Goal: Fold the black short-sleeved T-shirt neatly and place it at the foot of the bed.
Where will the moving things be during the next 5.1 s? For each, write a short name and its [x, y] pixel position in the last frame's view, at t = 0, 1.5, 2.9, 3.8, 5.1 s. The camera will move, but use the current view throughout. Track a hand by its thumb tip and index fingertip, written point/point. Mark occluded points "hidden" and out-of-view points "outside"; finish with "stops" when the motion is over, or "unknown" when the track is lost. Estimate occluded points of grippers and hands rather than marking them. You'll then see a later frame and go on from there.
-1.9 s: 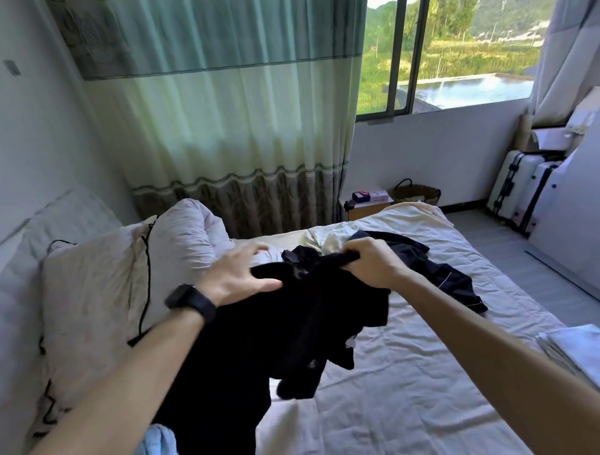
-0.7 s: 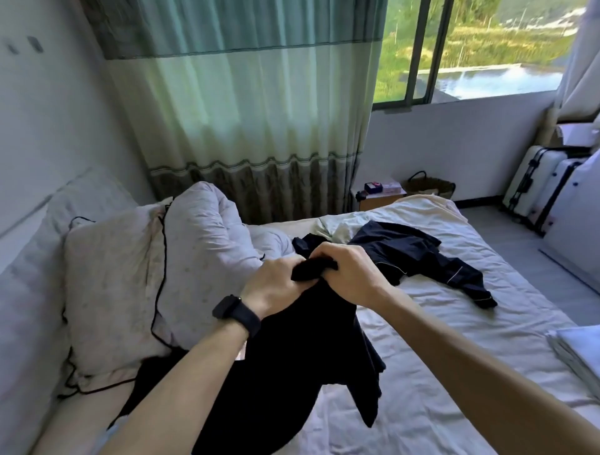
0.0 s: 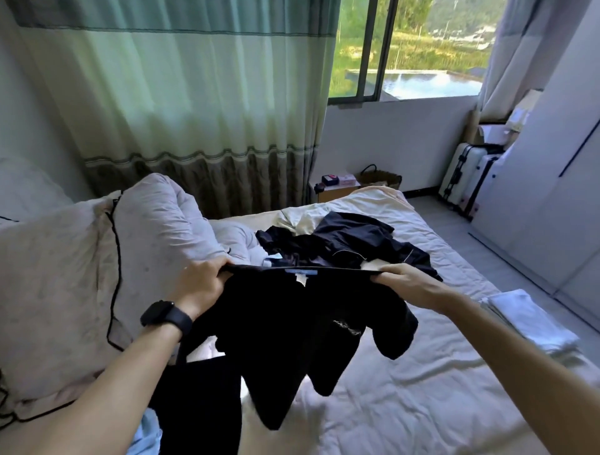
black T-shirt with butterfly print: [300, 324] outside [326, 400] [335, 416] [351, 444]
left hand: [228, 269]/[235, 266] [291, 408]/[290, 424] [277, 333]/[271, 334] outside outside
right hand: [369, 279]/[369, 289] [512, 330]/[518, 333] [337, 322]/[340, 319] outside outside

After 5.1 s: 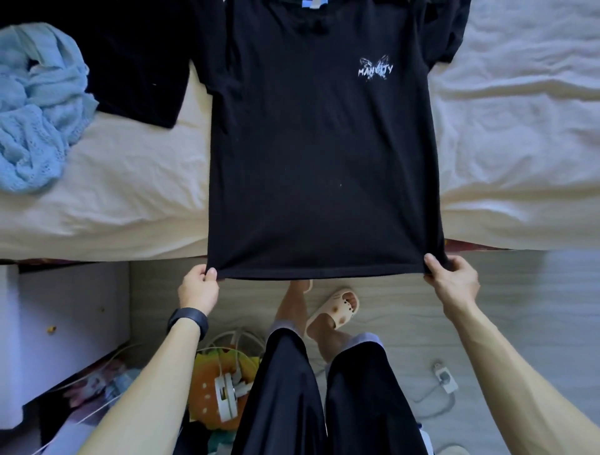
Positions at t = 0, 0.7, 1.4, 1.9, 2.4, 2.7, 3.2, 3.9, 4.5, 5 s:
black T-shirt with butterfly print: [324, 141] [322, 120] [335, 85] [388, 60] [415, 61] [419, 60] [363, 91] [364, 76] [366, 76] [351, 78]
left hand: [211, 271]/[215, 273] [324, 132]/[317, 102] [396, 49]/[397, 21] [446, 20]/outside [490, 20]/[492, 14] [517, 2]/[516, 2] [317, 37]/[345, 35] outside/[419, 3] [413, 4]/outside [378, 54]/[365, 35]
right hand: [427, 255]/[431, 261] [361, 137]/[371, 112] [442, 28]/[434, 46] [496, 50]/[495, 69] [500, 66]/[497, 75] [483, 61]/[483, 68] [384, 101]/[389, 86] [420, 77]/[416, 84] [402, 68]/[400, 85] [416, 39]/[411, 50]

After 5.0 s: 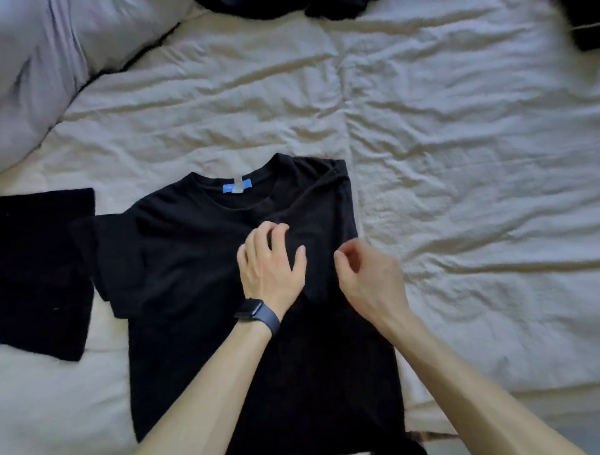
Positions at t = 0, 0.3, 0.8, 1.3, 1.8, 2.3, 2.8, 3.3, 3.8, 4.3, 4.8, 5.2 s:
black T-shirt with butterfly print: [262, 319] [247, 318] [222, 323] [142, 337] [127, 358] [227, 329] [212, 324] [212, 320] [236, 318] [252, 311] [262, 315] [252, 393]
left hand: [302, 250]/[283, 228] [332, 292]/[291, 252] [122, 315]/[94, 316] [50, 284]/[52, 290] [41, 293]/[36, 286] [167, 353]/[159, 303] [126, 317]/[126, 298] [137, 260]/[126, 233] [184, 276]/[177, 237] [191, 317]/[182, 282] outside outside
right hand: [339, 250]/[336, 257] [308, 220]/[312, 183] [186, 273]/[190, 234] [57, 224]/[55, 224] [32, 246]/[12, 247] [172, 229]/[186, 214] [121, 226]/[133, 213] [168, 252]/[174, 232] [225, 265]/[235, 234] [288, 289]/[302, 258] outside/[368, 444] outside

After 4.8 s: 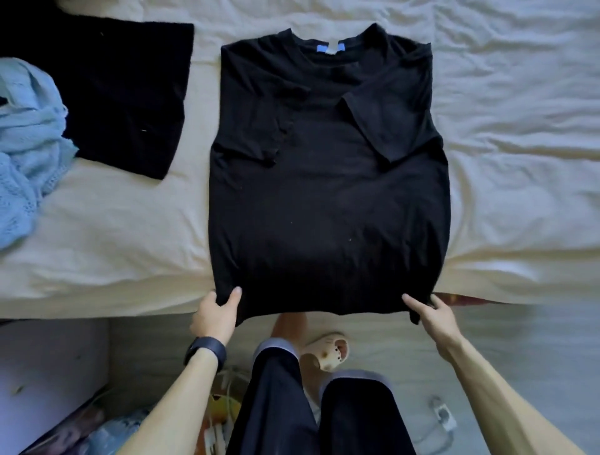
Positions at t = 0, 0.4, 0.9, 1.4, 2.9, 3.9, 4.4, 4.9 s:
black T-shirt with butterfly print: [328, 178] [337, 209] [351, 296] [354, 323] [331, 192] [327, 181] [328, 185] [328, 201]
left hand: [237, 287]/[216, 293] [215, 336]/[217, 341] [164, 443]/[162, 436] [126, 426]/[132, 422] [218, 124]/[212, 130] [225, 167]/[213, 180] [216, 230]/[215, 228] [226, 233]/[205, 213]
right hand: [404, 299]/[410, 294] [457, 329]/[457, 336] [528, 436]/[520, 415] [575, 443]/[575, 427] [443, 131]/[442, 147] [441, 172]/[446, 184] [451, 230]/[458, 237] [449, 228]/[467, 226]

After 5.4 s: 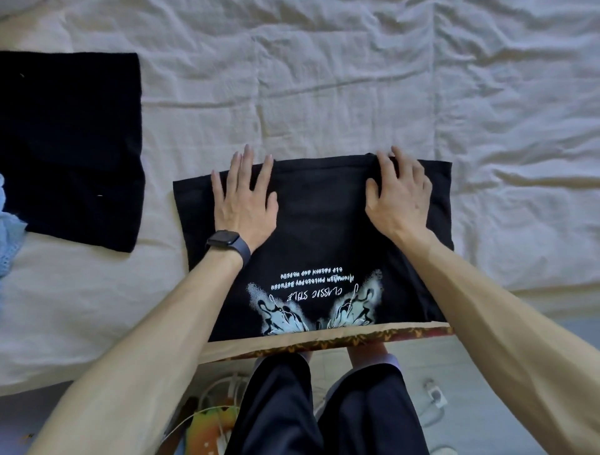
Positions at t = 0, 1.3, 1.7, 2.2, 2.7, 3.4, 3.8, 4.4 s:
black T-shirt with butterfly print: [319, 244] [318, 246] [337, 251] [375, 268] [364, 275] [248, 270] [240, 261] [247, 251]
left hand: [271, 194]/[264, 159] [413, 329]/[423, 277] [375, 316]/[409, 272] [460, 302]/[444, 287] [469, 320]/[460, 304] [198, 340]/[198, 334] [199, 330]/[200, 330] [203, 333]/[193, 330]
right hand: [373, 181]/[385, 153] [457, 293]/[464, 296] [457, 312]/[461, 327] [517, 250]/[505, 259] [442, 215]/[448, 214] [216, 224]/[219, 219] [190, 219]/[199, 214] [243, 263]/[243, 253]

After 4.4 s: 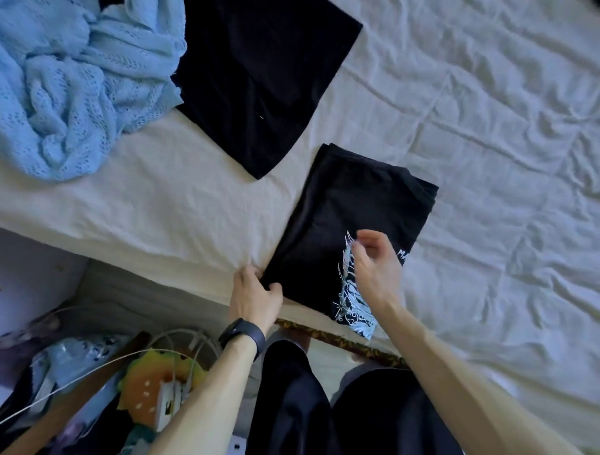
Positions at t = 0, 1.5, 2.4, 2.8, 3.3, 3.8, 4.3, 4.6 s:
black T-shirt with butterfly print: [350, 235] [337, 333] [358, 299] [351, 274] [350, 273] [345, 272] [349, 275] [351, 277]
left hand: [273, 282]/[264, 275] [252, 389]/[251, 365] [315, 264]/[305, 273] [313, 223]/[296, 231] [361, 292]/[372, 262] [327, 264]/[329, 231] [309, 248]/[302, 245] [314, 249]/[314, 239]
right hand: [356, 244]/[357, 235] [366, 409]/[375, 403] [424, 305]/[416, 310] [417, 264]/[409, 274] [386, 276]/[399, 265] [369, 273]/[397, 254] [394, 277]/[399, 276] [397, 277]/[400, 274]

